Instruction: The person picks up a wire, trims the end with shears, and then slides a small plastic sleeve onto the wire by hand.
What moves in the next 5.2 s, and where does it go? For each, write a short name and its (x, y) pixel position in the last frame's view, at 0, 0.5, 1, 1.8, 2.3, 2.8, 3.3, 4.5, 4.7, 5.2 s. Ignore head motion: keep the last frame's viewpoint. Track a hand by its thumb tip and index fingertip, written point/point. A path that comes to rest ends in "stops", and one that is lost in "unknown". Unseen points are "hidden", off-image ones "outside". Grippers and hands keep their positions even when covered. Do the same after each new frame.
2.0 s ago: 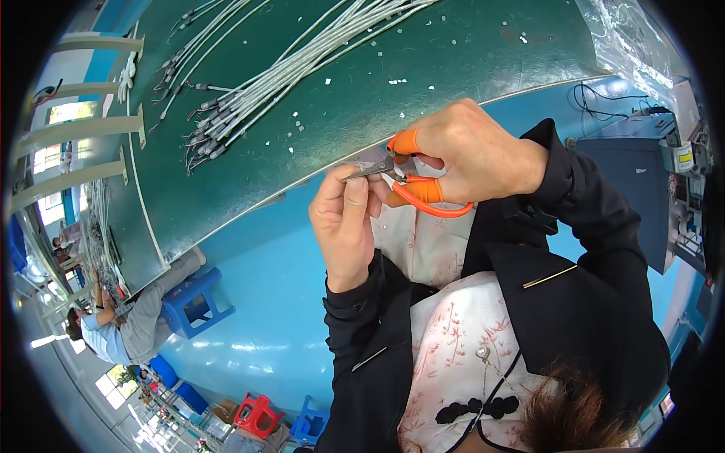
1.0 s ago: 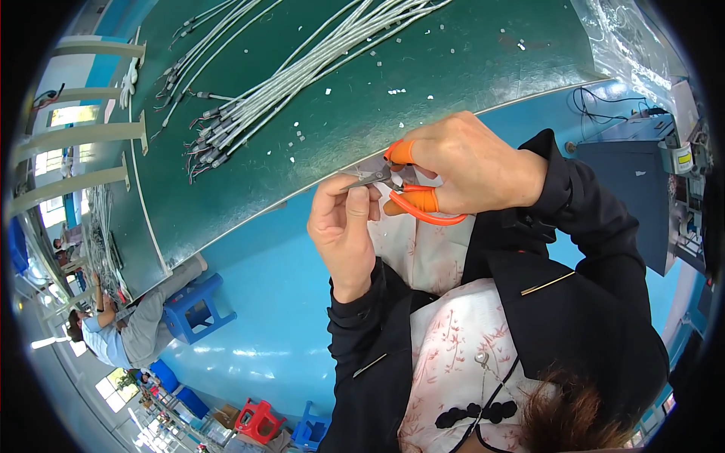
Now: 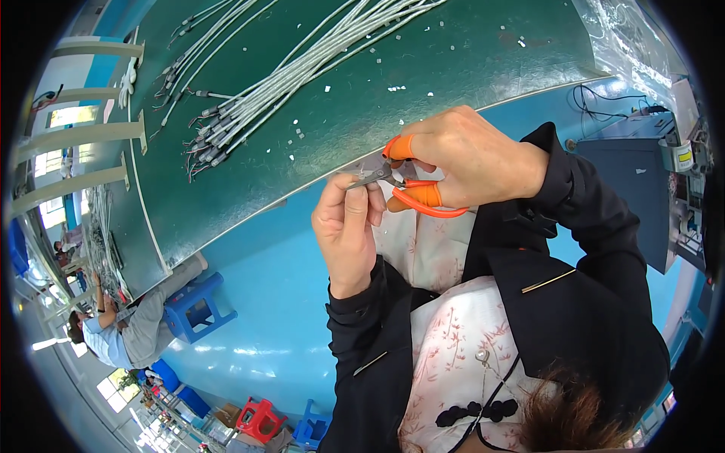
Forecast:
orange-handled shears: (401, 179) (401, 180) (404, 177) (408, 173) (451, 48) (458, 40) stops
thin gray wire: (364, 186) (367, 187) (370, 184) (367, 183) (372, 166) (341, 237) (347, 254) (368, 219) (363, 221) (354, 224)
left hand: (356, 186)/(365, 177) (361, 189)/(365, 177) (364, 187)/(370, 178) (362, 185)/(370, 176) (367, 179)/(363, 172) (398, 223)/(399, 216) (426, 273)/(428, 266) (337, 185)/(334, 169) (319, 190)/(314, 174) (322, 194)/(320, 186)
right hand: (410, 186)/(401, 157) (408, 186)/(400, 156) (412, 184)/(404, 152) (423, 182)/(410, 149) (457, 70)/(448, 34) (434, 219)/(430, 205) (463, 261)/(460, 253) (362, 183)/(355, 184) (365, 189)/(364, 184) (367, 192)/(369, 176)

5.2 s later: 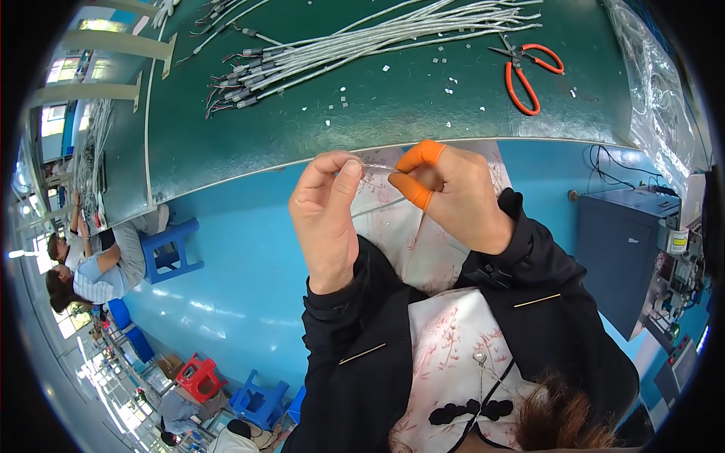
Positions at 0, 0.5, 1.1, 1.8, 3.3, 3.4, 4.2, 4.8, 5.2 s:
thin gray wire: (376, 207) (370, 207) (369, 203) (368, 202) (368, 207) (368, 209) (382, 184) (382, 182) (386, 171)
left hand: (355, 168)/(354, 159) (354, 178)/(353, 171) (357, 180)/(356, 175) (354, 183)/(352, 176) (360, 199)/(361, 190) (362, 199)/(362, 190) (373, 184)/(373, 180) (372, 180)/(375, 181) (381, 176)/(382, 176)
right hand: (397, 179)/(403, 165) (391, 196)/(395, 179) (389, 199)/(395, 181) (387, 197)/(401, 184) (386, 212)/(396, 198) (386, 214)/(396, 199) (387, 195)/(391, 184) (388, 192)/(385, 196) (397, 179)/(391, 181)

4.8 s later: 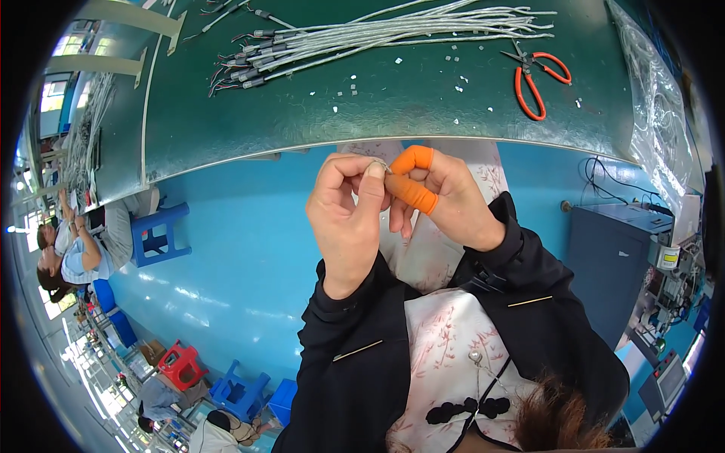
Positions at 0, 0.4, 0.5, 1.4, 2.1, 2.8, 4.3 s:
thin gray wire: (387, 172) (392, 161) (373, 199) (402, 212) (399, 223) (410, 234) (420, 221)
left hand: (377, 169)/(380, 171) (386, 166)/(386, 166) (389, 165)/(385, 164) (382, 158)/(375, 140) (376, 163)/(373, 157) (397, 173)/(392, 164) (388, 159)/(384, 153)
right hand: (393, 182)/(389, 186) (402, 169)/(396, 172) (405, 165)/(399, 168) (415, 157)/(405, 173) (406, 168)/(398, 188) (419, 169)/(409, 181) (408, 159)/(403, 151)

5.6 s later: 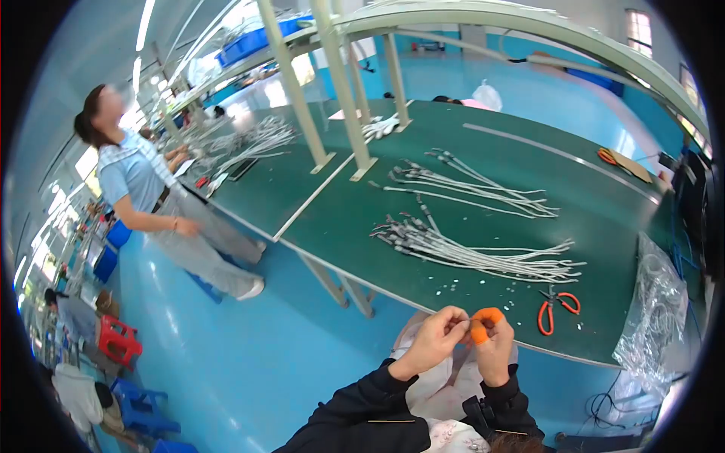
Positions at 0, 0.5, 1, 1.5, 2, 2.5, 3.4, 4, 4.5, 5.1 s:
thin gray wire: (467, 345) (461, 352) (459, 353) (465, 344) (460, 322) (466, 328) (437, 346) (439, 348) (438, 353) (444, 339)
left hand: (468, 327)/(470, 326) (464, 327)/(465, 327) (465, 327)/(468, 327) (460, 329)/(463, 318) (454, 325)/(456, 323) (461, 334)/(463, 332) (437, 316)/(439, 310) (440, 323)/(440, 315) (437, 318)/(439, 316) (446, 318)/(449, 314)
right hand: (471, 322)/(474, 319) (474, 322)/(472, 324) (474, 323)/(471, 325) (480, 320)/(476, 321) (483, 315)/(483, 309) (485, 317)/(485, 311) (459, 326)/(453, 328) (451, 338)/(450, 336) (455, 334)/(448, 335) (482, 317)/(484, 312)

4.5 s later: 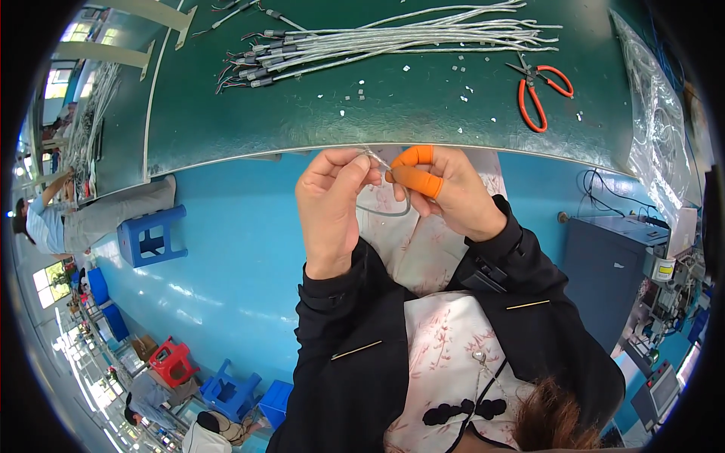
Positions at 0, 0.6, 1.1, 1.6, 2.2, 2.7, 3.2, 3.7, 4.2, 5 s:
orange-handled shears: (538, 89) (538, 89) (538, 91) (567, 125) (455, 174) (425, 169) (423, 167) (421, 165) (410, 159) (404, 162)
thin gray wire: (387, 213) (387, 189) (390, 188) (330, 213) (369, 189) (377, 195) (380, 195) (375, 190) (357, 175) (359, 185)
left hand: (360, 159)/(363, 153) (373, 154)/(376, 144) (372, 141)/(379, 129) (389, 134)/(396, 122) (348, 141)/(354, 127) (347, 149)/(351, 136) (354, 149)/(354, 136) (353, 151)/(352, 137) (344, 150)/(341, 134) (344, 154)/(341, 138)
right hand: (400, 174)/(390, 176) (434, 133)/(434, 120) (537, 102)/(544, 96) (580, 131)/(566, 108) (464, 159)/(449, 149) (422, 182)/(431, 145) (419, 177)/(434, 135) (420, 177)/(434, 134) (411, 170)/(423, 134) (401, 170)/(417, 132)

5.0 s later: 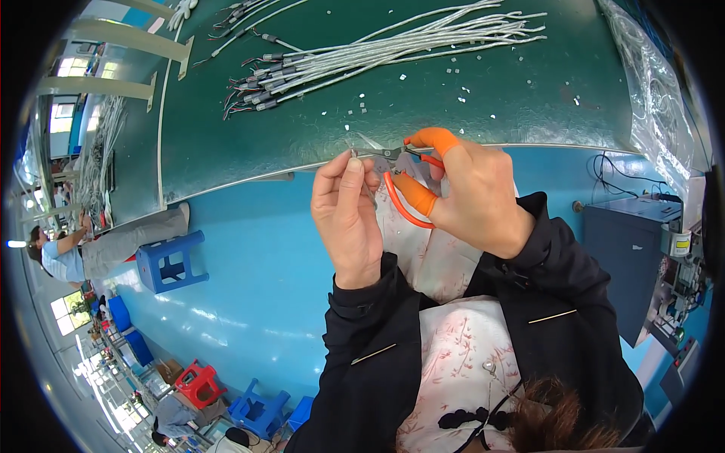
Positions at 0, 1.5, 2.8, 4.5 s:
orange-handled shears: (410, 168) (463, 82) stops
thin gray wire: (369, 196) (384, 204) (386, 210) (390, 214)
left hand: (351, 166)/(347, 152) (357, 161)/(359, 147) (363, 169)/(363, 168) (374, 196)/(371, 180)
right hand: (409, 176)/(419, 136) (469, 71)/(475, 53) (396, 187)/(390, 175) (409, 200)/(399, 192)

